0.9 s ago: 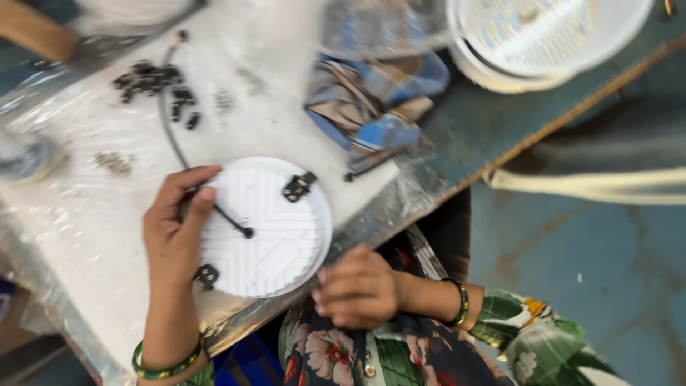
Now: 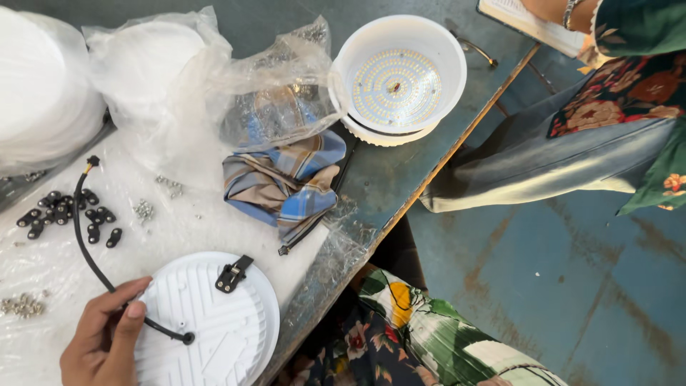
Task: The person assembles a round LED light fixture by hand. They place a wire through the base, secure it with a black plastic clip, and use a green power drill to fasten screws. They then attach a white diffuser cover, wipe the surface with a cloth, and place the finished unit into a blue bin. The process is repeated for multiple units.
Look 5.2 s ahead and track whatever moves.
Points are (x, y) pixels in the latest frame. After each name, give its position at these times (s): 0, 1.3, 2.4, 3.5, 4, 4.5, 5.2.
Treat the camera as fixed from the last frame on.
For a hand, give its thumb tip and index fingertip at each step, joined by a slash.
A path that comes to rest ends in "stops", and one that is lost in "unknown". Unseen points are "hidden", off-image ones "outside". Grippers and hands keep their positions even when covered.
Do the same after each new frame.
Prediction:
white round light base with black wire: (202, 327) (203, 322) (235, 312) stops
left hand: (141, 304)/(141, 288) (129, 298)/(143, 282) (168, 235)/(127, 207) (215, 311)/(206, 302) (214, 321)/(211, 307) (213, 307)/(215, 292) (213, 311)/(215, 297)
right hand: (300, 242)/(295, 216) (342, 378)/(320, 368) (271, 359)/(233, 298) (266, 333)/(228, 291) (263, 331)/(228, 293) (262, 319)/(229, 273) (259, 321)/(227, 281)

